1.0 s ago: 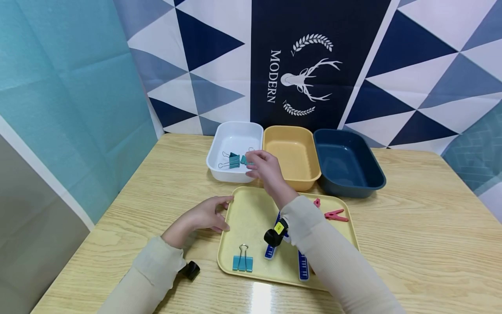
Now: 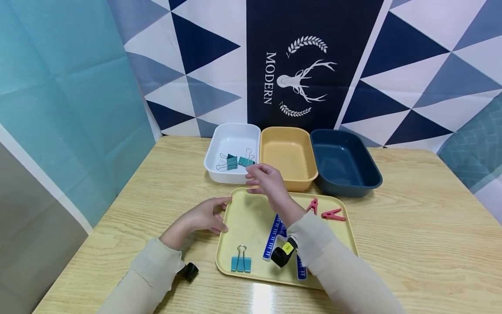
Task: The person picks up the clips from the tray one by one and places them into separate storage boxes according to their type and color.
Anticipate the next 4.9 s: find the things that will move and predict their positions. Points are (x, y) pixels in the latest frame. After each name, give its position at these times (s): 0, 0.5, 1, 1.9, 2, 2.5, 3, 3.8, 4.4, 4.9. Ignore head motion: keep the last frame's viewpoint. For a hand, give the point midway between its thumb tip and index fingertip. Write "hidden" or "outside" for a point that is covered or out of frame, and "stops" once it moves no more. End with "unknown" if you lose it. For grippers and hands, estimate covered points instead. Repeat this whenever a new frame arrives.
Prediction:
teal binder clip: (241, 263) (241, 263) (241, 263) (241, 263) (241, 263) (241, 263) (241, 264) (240, 253) (240, 241) (241, 232)
right hand: (256, 169) (254, 177) (257, 188) (253, 209) (252, 212) (249, 230) (247, 248) (247, 240) (249, 227) (251, 219)

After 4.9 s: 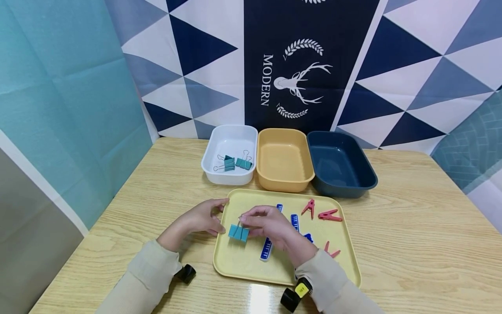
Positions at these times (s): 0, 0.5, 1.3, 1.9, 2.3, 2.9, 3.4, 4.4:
teal binder clip: (238, 233) (240, 222) (244, 206) (244, 197) (243, 192) (242, 183) (242, 176) (240, 173)
right hand: (248, 220) (251, 209) (259, 195) (259, 186) (258, 182) (256, 174) (258, 168) (254, 163)

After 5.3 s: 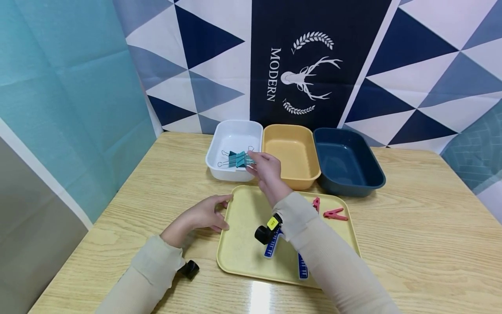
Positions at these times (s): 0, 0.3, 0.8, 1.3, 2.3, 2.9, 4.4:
right hand: (257, 152) (259, 151) (262, 150) (267, 151) (273, 162) (278, 168) (284, 195)

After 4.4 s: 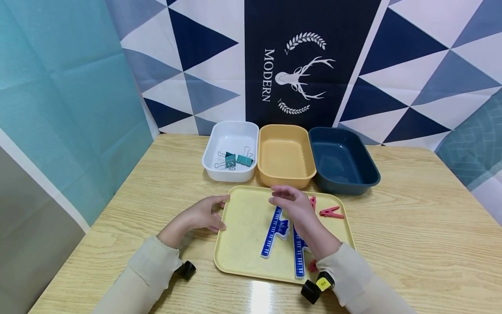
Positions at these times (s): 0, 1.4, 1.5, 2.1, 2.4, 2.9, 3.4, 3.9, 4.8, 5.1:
blue piano-pattern music clip: (273, 229) (273, 229) (273, 229) (273, 228) (272, 226) (271, 218) (272, 209) (274, 203) (277, 194) (279, 188)
right hand: (280, 194) (283, 221) (283, 223) (285, 227) (285, 224) (286, 221) (287, 215) (289, 209) (291, 200) (293, 195)

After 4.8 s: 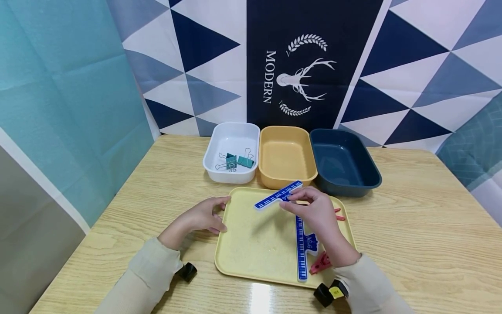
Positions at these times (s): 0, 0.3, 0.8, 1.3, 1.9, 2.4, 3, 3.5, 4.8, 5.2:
blue piano-pattern music clip: (279, 195) (282, 190) (285, 183) (286, 180) (287, 175) (287, 171) (286, 166) (286, 163) (283, 158) (282, 159)
right hand: (293, 201) (295, 196) (297, 189) (297, 186) (298, 180) (297, 176) (297, 171) (296, 168) (293, 159) (292, 158)

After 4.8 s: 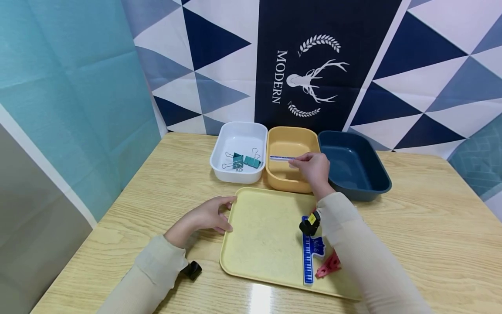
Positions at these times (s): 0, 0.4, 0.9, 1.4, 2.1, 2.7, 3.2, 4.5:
blue piano-pattern music clip: (291, 160) (290, 161) (290, 163) (294, 170) stops
right hand: (301, 161) (300, 160) (302, 160) (309, 151) (311, 152) (312, 155) (314, 159) (317, 174)

